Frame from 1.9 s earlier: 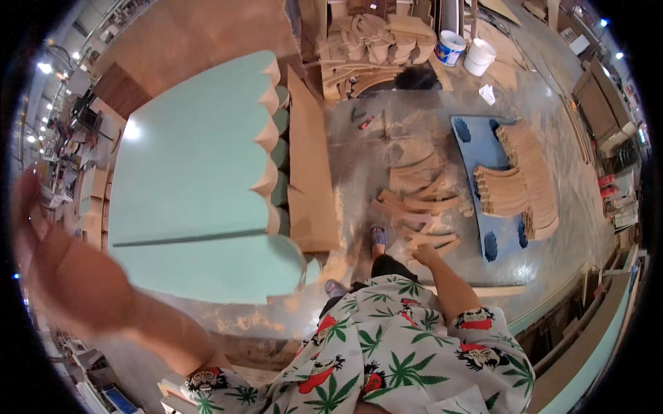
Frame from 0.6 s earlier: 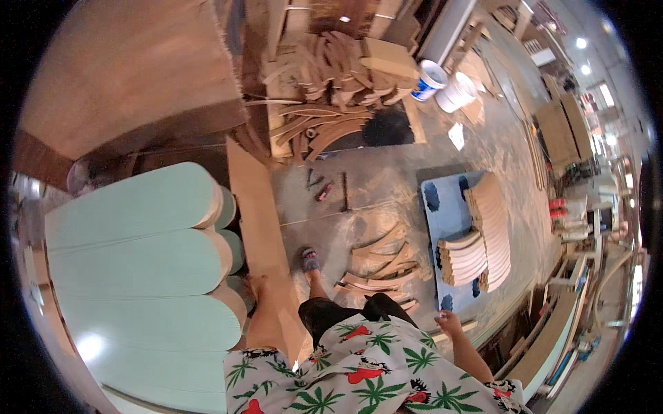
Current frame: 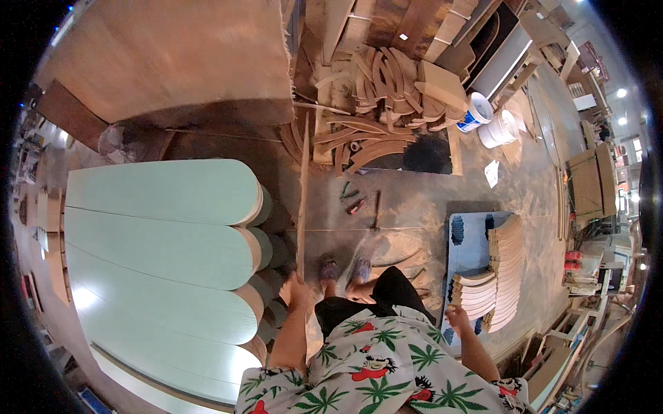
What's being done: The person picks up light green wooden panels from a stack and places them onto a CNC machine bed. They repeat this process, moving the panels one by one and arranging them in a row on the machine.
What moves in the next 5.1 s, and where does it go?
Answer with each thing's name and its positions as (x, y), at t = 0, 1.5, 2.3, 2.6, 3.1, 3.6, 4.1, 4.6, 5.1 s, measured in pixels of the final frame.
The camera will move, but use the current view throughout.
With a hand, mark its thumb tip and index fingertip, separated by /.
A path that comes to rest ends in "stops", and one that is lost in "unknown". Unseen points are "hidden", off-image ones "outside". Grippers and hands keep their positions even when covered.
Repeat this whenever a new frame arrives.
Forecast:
long thin brown board: (302, 207) (276, 408) stops
light green round-ended panel: (161, 355) (161, 355) (161, 355) (161, 355) (161, 355) (161, 355) outside outside (186, 405)
left hand: (300, 275)/(297, 276) (358, 102)/(360, 94) (385, 211)/(385, 211) (424, 284)/(422, 283) (409, 316)/(409, 316) (412, 378)/(412, 375) outside outside outside
right hand: (446, 311)/(446, 307) (399, 280)/(397, 282) (358, 327)/(355, 324) (337, 345)/(333, 341) (289, 407)/(281, 395) (277, 409)/(255, 396) (285, 405)/(263, 394) (288, 408)/(270, 398) (297, 398)/(280, 390)

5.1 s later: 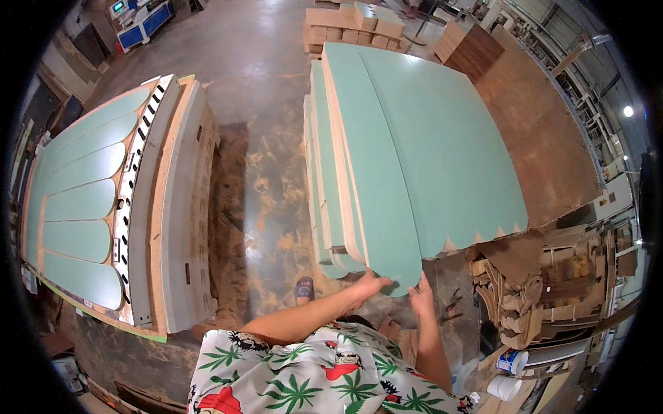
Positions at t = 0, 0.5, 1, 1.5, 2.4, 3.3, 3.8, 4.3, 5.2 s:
light green round-ended panel: (377, 160) (379, 161) (378, 163) (378, 162) (378, 161) (379, 166) (379, 165) (383, 168) (384, 172)
left hand: (390, 280)/(375, 272) (392, 276)/(384, 273) (385, 276)/(383, 277) (384, 274)/(383, 277) (382, 275)/(384, 277) (380, 273)/(381, 277) (379, 272)/(382, 277) (384, 278)/(385, 281) (384, 278)/(385, 283)
right hand: (411, 287)/(420, 269) (410, 286)/(420, 270) (408, 286)/(418, 270) (400, 286)/(395, 283) (399, 287)/(395, 285) (400, 283)/(394, 280) (402, 285)/(395, 282) (412, 291)/(404, 289) (409, 306)/(405, 302)

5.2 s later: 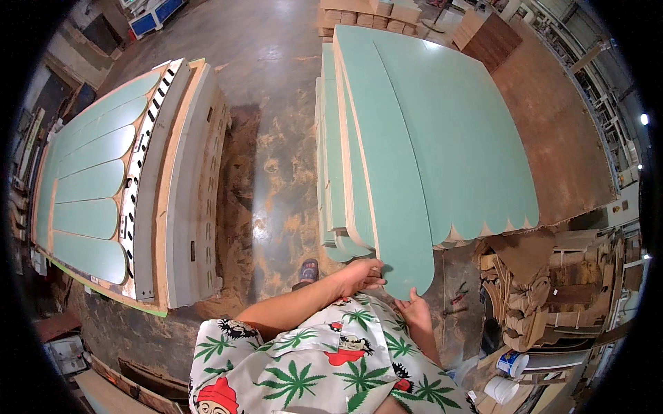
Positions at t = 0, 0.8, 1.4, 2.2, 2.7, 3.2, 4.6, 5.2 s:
light green round-ended panel: (387, 152) (410, 168) (411, 191) (408, 154) (402, 148) (403, 155) stops
left hand: (382, 262)/(384, 268) (397, 241)/(395, 235) (414, 267)/(411, 262) (402, 238)/(390, 218) (399, 272)/(400, 258) (399, 272)/(402, 269) (396, 271)/(397, 267) (394, 266)/(396, 264)
right hand: (410, 295)/(406, 290) (452, 315)/(450, 304) (455, 345)/(447, 339) (432, 296)/(426, 289) (429, 279)/(426, 281) (424, 284)/(423, 283) stops

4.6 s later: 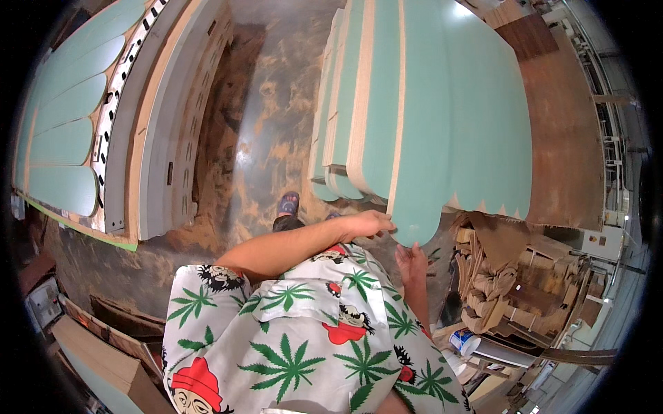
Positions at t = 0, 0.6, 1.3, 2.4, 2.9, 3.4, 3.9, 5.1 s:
light green round-ended panel: (426, 109) (426, 111) (425, 109) (425, 115) (426, 113) (425, 114) (421, 105) (397, 101)
left hand: (396, 226)/(393, 221) (394, 221)/(393, 218) (407, 228)/(393, 210) (408, 233)/(389, 208) (409, 232)/(392, 208) (402, 231)/(395, 205) (391, 208)/(384, 208) (351, 224)/(346, 224)
right hand: (417, 243)/(410, 241) (414, 243)/(412, 237) (420, 238)/(425, 232) (425, 237)/(433, 227) (427, 237)/(434, 228) (421, 238)/(429, 227) (413, 228)/(411, 220) (367, 251)/(371, 240)

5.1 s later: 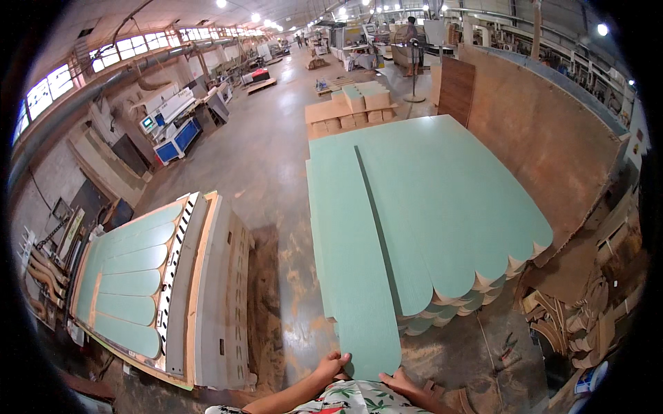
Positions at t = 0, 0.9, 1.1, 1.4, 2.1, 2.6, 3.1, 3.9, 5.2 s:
light green round-ended panel: (350, 248) (358, 237) (355, 237) (354, 239) (356, 238) (360, 238) (363, 238) (378, 240) (374, 211)
left hand: (349, 354)/(350, 356) (355, 342)/(357, 343) (353, 343)/(354, 344) (349, 343)/(352, 346) (352, 342)/(356, 343) (353, 336)/(357, 340) (353, 334)/(357, 338) (375, 336)/(377, 338) (227, 366)/(231, 364)
right hand: (380, 373)/(389, 365) (390, 338)/(392, 333) (388, 339)/(391, 335) (384, 341)/(387, 338) (383, 339)/(387, 334) (389, 336)/(392, 333) (390, 335)/(396, 331) (411, 334)/(408, 335) (269, 344)/(270, 346)

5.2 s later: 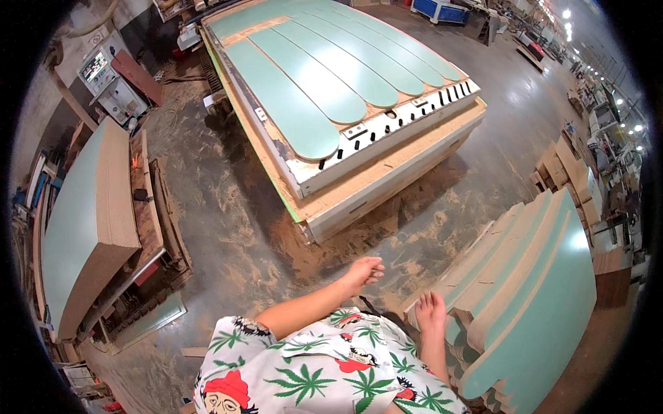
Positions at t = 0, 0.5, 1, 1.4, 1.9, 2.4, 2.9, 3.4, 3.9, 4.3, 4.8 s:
light green round-ended panel: (280, 93) (280, 93) (261, 85) (260, 102) (284, 168) (386, 313) (478, 370) (517, 345) (537, 329) (545, 320) (545, 322)
left hand: (378, 261)/(381, 261) (284, 236)/(289, 236) (258, 192)/(264, 192) (251, 131)/(259, 133) (259, 116)/(282, 125) (379, 238)/(386, 238) (479, 340)/(468, 338) (492, 344)/(492, 325) (488, 347)/(500, 320) (499, 340)/(509, 315) (502, 338)/(508, 314)
right hand: (435, 293)/(431, 293) (335, 147)/(333, 150) (326, 148)/(328, 153) (365, 197)/(362, 196) (383, 331)/(377, 326) outside outside outside (439, 399)/(440, 399) (451, 392)/(453, 393) (450, 389)/(454, 391)

